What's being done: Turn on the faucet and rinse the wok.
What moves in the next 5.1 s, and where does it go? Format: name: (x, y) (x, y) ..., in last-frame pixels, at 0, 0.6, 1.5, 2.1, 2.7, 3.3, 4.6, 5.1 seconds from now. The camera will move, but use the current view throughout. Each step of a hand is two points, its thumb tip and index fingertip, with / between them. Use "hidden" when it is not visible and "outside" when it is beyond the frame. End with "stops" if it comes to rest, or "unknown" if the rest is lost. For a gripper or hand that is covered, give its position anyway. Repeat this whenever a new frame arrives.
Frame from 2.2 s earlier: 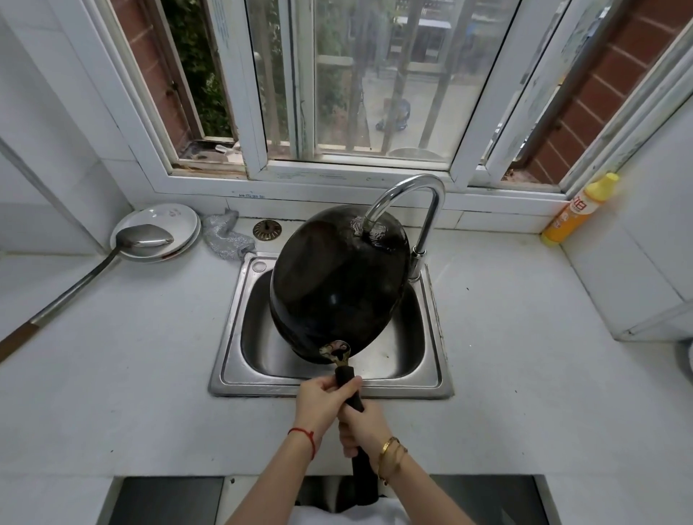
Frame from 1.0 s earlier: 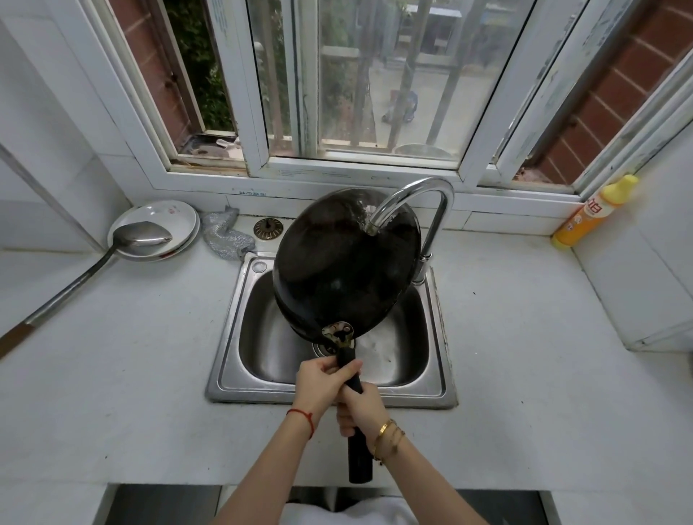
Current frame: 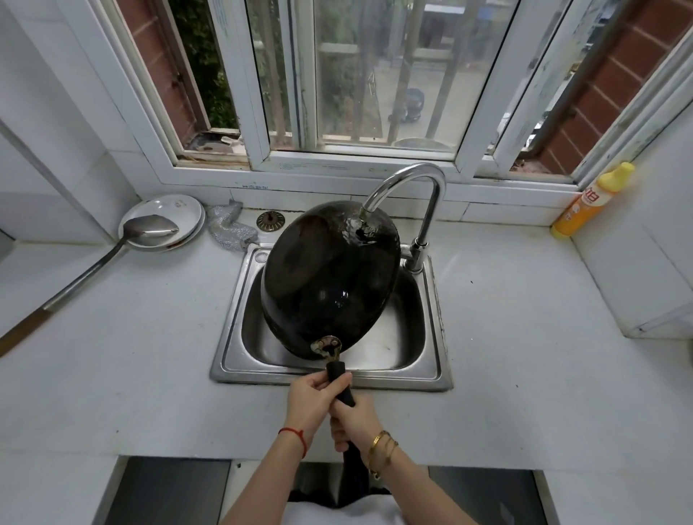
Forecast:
black wok with long handle: (330, 279) (343, 287) (330, 294) (298, 271) (326, 274) (327, 281) (310, 282) (310, 295)
left hand: (349, 377)/(347, 376) (359, 388)/(355, 388) (352, 400)/(353, 406) (339, 383)/(348, 380) (360, 389)/(364, 376) (353, 390)/(360, 380) (348, 398)/(350, 386) (348, 393)/(352, 397)
right hand: (324, 400)/(331, 415) (333, 414)/(341, 426) (328, 423)/(335, 440) (325, 403)/(323, 419) (345, 396)/(350, 393) (337, 401)/(340, 407) (328, 416)/(327, 425) (331, 416)/(328, 428)

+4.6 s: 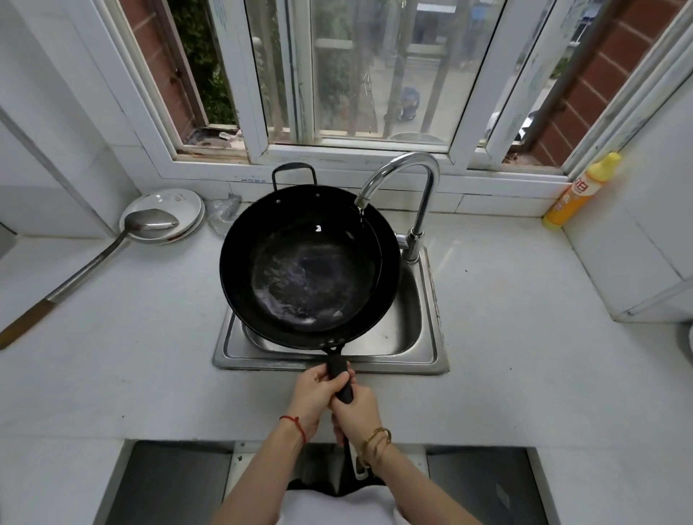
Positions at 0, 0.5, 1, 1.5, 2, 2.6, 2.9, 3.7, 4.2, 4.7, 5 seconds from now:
black wok with long handle: (310, 268) (309, 280) (321, 280) (316, 283) (321, 286) stops
left hand: (347, 379)/(350, 368) (347, 373)/(352, 378) (356, 385)/(360, 377) (349, 384)/(352, 382) (339, 387)/(344, 381) (334, 392)/(337, 388) stops
right hand: (329, 395)/(328, 404) (331, 394)/(329, 406) (337, 403)/(338, 407) (328, 404)/(325, 411) (319, 400)/(317, 411) (314, 407)/(313, 415) (313, 406)/(312, 416) (389, 264)/(388, 247) (378, 248)/(376, 222) (383, 249)/(384, 220) (379, 286)/(384, 296)

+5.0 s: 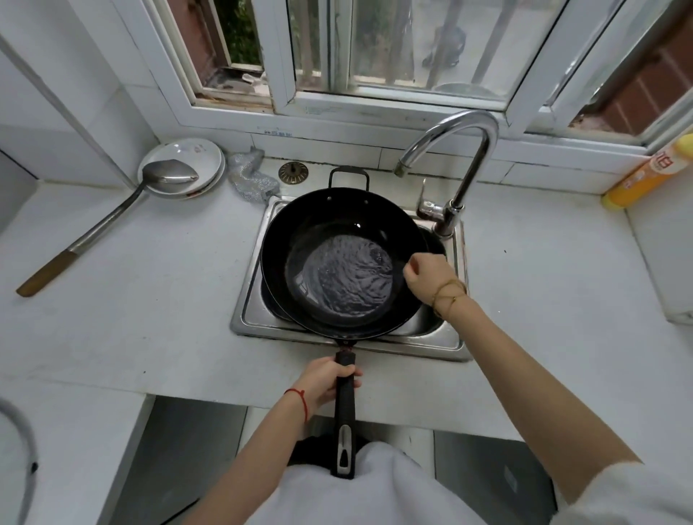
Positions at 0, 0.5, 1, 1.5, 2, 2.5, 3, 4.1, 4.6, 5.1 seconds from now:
black wok with long handle: (344, 265) (345, 268) (345, 271) (330, 260) (309, 250) (302, 224) (302, 216) (310, 216) stops
left hand: (352, 371)/(355, 366) (352, 370)/(359, 371) (359, 374)/(366, 367) (368, 376)/(375, 362) (356, 369)/(360, 360) (340, 340)/(347, 345) (336, 329)/(333, 350) (337, 328)/(333, 349) stops
right hand: (408, 265)/(414, 277) (330, 394)/(334, 391) (336, 382)/(334, 394) (347, 387)/(343, 388) (333, 396)/(336, 404) (313, 379)/(342, 392) unknown

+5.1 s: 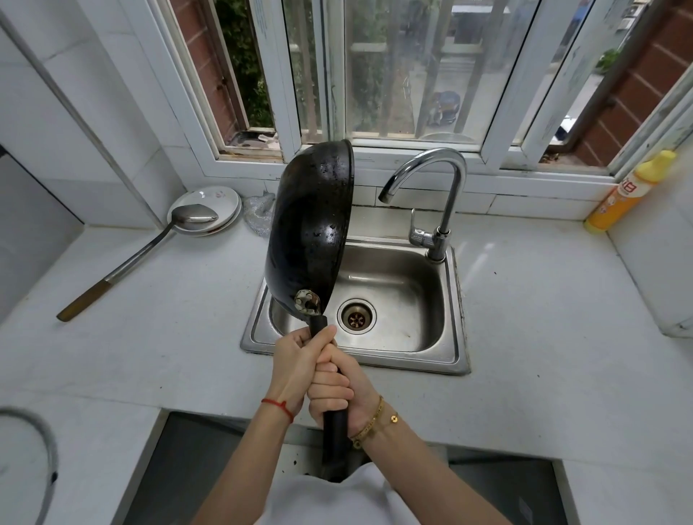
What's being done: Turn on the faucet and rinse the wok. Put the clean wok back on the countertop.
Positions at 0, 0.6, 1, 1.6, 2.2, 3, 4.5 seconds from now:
black wok with long handle: (310, 231) (300, 222) (271, 199) (238, 161) (371, 105) outside hidden
left hand: (333, 324)/(330, 344) (335, 317)/(338, 337) (327, 304)/(341, 302) (331, 287)/(338, 275) (406, 292)/(421, 282) outside unknown

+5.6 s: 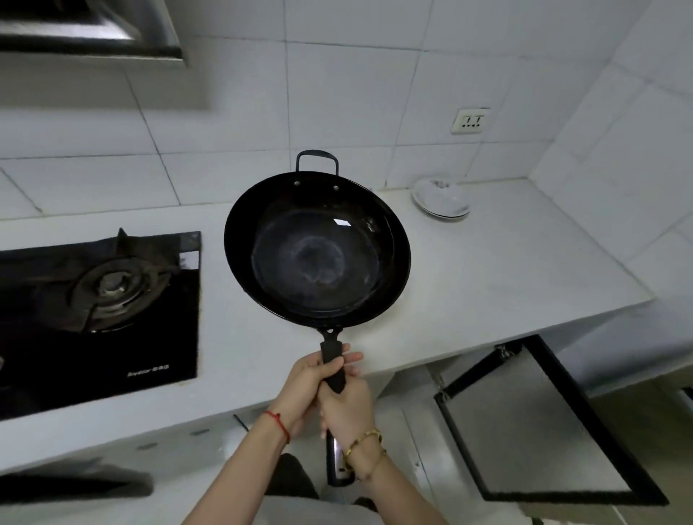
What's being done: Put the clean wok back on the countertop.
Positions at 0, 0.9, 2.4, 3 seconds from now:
black wok with long handle: (317, 251) (264, 224) stops
left hand: (342, 361)/(351, 351) (282, 304)/(290, 303) (282, 305)/(291, 307) (273, 312)/(271, 297)
right hand: (322, 380)/(317, 384) (268, 320)/(264, 316) (264, 317)/(264, 327) (281, 315)/(282, 301)

